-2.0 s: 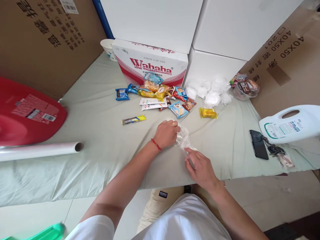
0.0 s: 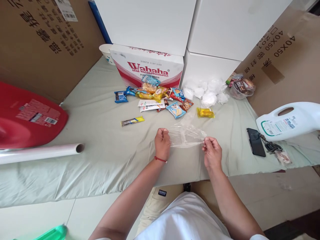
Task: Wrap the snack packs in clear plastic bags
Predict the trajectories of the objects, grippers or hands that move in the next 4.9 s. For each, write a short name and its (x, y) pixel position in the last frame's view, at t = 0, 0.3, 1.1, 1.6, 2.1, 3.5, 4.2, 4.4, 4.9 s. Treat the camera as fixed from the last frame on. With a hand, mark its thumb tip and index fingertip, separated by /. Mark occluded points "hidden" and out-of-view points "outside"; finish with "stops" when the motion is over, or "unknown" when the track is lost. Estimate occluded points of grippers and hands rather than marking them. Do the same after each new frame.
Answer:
clear plastic bag: (186, 137) (184, 140) (178, 149) (174, 142) (172, 143) (177, 141) (178, 140) (178, 139) (176, 142)
left hand: (167, 129)/(168, 133) (167, 131)/(169, 135) (174, 132)/(173, 137) (151, 130)/(152, 138) (151, 140)/(145, 125) (155, 126)/(159, 124) (158, 125)/(160, 123) (157, 126)/(160, 125) (155, 126)/(157, 126)
right hand: (205, 139)/(205, 141) (208, 139)/(208, 136) (175, 131)/(176, 134) (189, 130)/(191, 135) (187, 132)/(188, 138) (200, 137)/(199, 135) (166, 171)/(165, 175) (161, 169)/(160, 165) (164, 170)/(160, 170)

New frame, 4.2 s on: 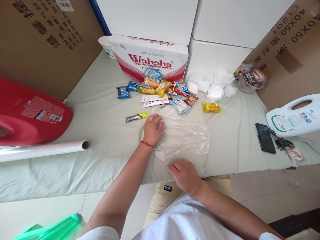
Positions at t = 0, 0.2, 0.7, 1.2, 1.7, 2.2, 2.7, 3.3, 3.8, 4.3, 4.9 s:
clear plastic bag: (183, 136) (184, 135) (182, 138) (180, 139) (182, 135) (182, 136) (183, 137) (183, 139) (184, 132) (186, 143) (177, 152)
left hand: (162, 121)/(164, 119) (161, 122)/(164, 121) (159, 122)/(162, 121) (162, 122)/(160, 117) (166, 123)/(164, 114) (166, 123)/(165, 115) (165, 122)/(165, 115) (165, 122)/(164, 115) (162, 123)/(164, 118) (167, 120)/(169, 118) (170, 123)/(170, 117)
right hand: (171, 167)/(171, 171) (167, 165)/(166, 161) (169, 166)/(166, 166) (182, 171)/(178, 169) (207, 156)/(201, 154) (192, 155)/(188, 155) (165, 157)/(166, 160) (163, 167)/(162, 170) (160, 149)/(159, 150) (149, 162)/(151, 147) (165, 119)/(163, 121)

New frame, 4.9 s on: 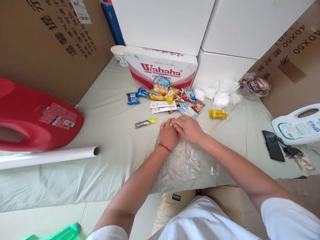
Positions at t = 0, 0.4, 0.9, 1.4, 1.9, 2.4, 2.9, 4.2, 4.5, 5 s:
clear plastic bag: (186, 159) (188, 154) (189, 153) (189, 154) (189, 160) (185, 161) (186, 160) (189, 156) stops
dark blue snack pack: (133, 98) (133, 98) (133, 98) (133, 98) (133, 98) (133, 98) (133, 102) (193, 131) (188, 137) (186, 138)
dark blue snack pack: (143, 93) (143, 93) (143, 93) (143, 93) (143, 93) (133, 84) (132, 98) (185, 140) stops
yellow snack pack with round label: (171, 95) (171, 95) (171, 95) (178, 87) (195, 96) stops
long white snack sachet: (164, 109) (164, 109) (170, 112) (173, 111) stops
long white snack sachet: (162, 104) (162, 104) (170, 105) (176, 103) stops
right hand: (175, 125)/(173, 127) (166, 111)/(161, 103) (180, 103)/(177, 103) (181, 94)/(181, 83) (149, 93)/(146, 93) (131, 86)/(138, 85) (141, 104)/(135, 97) (197, 129)/(194, 126) (191, 132)/(191, 125) (191, 142)/(185, 135)

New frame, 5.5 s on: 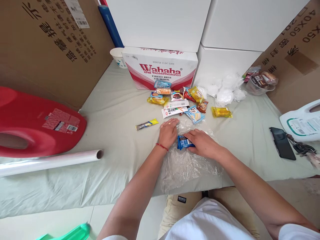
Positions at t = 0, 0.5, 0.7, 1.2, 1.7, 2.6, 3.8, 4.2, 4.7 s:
clear plastic bag: (190, 159) (191, 158) (192, 156) (195, 156) (196, 159) (187, 152) (193, 145) (183, 143) (176, 140)
dark blue snack pack: (186, 141) (187, 142) (187, 142) (190, 141) (182, 141) (181, 141) (184, 140) (180, 144) (178, 143)
left hand: (175, 126)/(181, 121) (173, 126)/(180, 122) (171, 124)/(178, 121) (185, 146)/(192, 143) (185, 155)/(194, 148) (153, 149)/(155, 152) (174, 148)/(182, 149) (166, 143)/(174, 139) (155, 138)/(152, 137)
right hand: (188, 149)/(183, 137) (190, 129)/(188, 126) (190, 122)/(185, 118) (186, 122)/(185, 124) (189, 146)/(187, 148) (188, 149)/(176, 149) (195, 157)/(189, 157) (179, 136)/(178, 138) (181, 135)/(181, 138)

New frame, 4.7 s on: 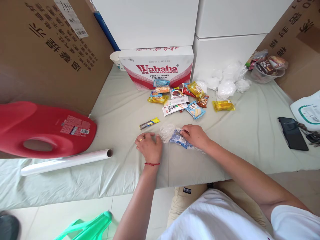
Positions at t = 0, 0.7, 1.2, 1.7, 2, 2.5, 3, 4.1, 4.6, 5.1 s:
clear plastic bag: (178, 137) (182, 138) (185, 139) (194, 139) (195, 137) (192, 137) (196, 135) (270, 93) (274, 78) (277, 64)
dark blue snack pack: (180, 139) (181, 139) (185, 140) (186, 138) (186, 137) (192, 135) (196, 135) (270, 94) (274, 78) (278, 64)
left hand: (157, 135)/(154, 135) (169, 134)/(170, 134) (183, 138)/(178, 130) (188, 140)/(182, 139) (186, 140)/(181, 138) (190, 141)/(192, 138) (183, 142)/(182, 138) (213, 129)/(215, 129) (211, 135)/(218, 135) (210, 136)/(218, 136)
right hand: (181, 131)/(182, 134) (185, 138)/(177, 137) (189, 133)/(186, 130) (203, 133)/(203, 135) (206, 140)/(206, 120) (195, 144)/(191, 147) (199, 134)/(195, 133) (273, 94)/(277, 95) unknown

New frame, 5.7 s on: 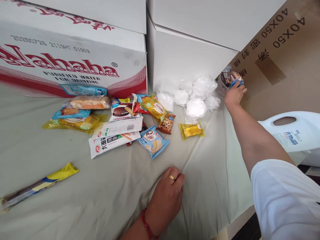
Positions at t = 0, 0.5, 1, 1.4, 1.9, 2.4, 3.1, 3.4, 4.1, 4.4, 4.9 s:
clear plastic bag: (237, 83) (233, 74) (234, 80) stops
dark blue snack pack: (237, 83) (233, 74) (234, 80) stops
folded clear plastic bag: hidden hidden hidden (174, 108) (170, 166) (168, 172) (172, 171) (173, 176) (166, 177) (166, 177) (166, 180)
wad of clear plastic bags: hidden hidden hidden (176, 108) (174, 161) (171, 168) (181, 166) (179, 171) (187, 171) (235, 121) (203, 98)
left hand: (177, 184)/(186, 188) (177, 185)/(187, 188) (180, 177)/(186, 173) (177, 184)/(179, 172) (157, 167)/(164, 158) (162, 168)/(166, 170) (171, 181)/(172, 168) (175, 179)/(173, 171) (161, 160)/(158, 165) (160, 157)/(157, 163) (163, 163)/(161, 165)
right hand: (227, 87)/(239, 81) (220, 80)/(232, 74) (216, 81)/(211, 80) (174, 102)/(172, 104) (183, 171)/(185, 165) (177, 165)/(179, 158) (190, 164)/(192, 155) (179, 189)/(193, 150) (198, 173)/(196, 165) (250, 136)/(257, 119) (186, 160)/(183, 151)

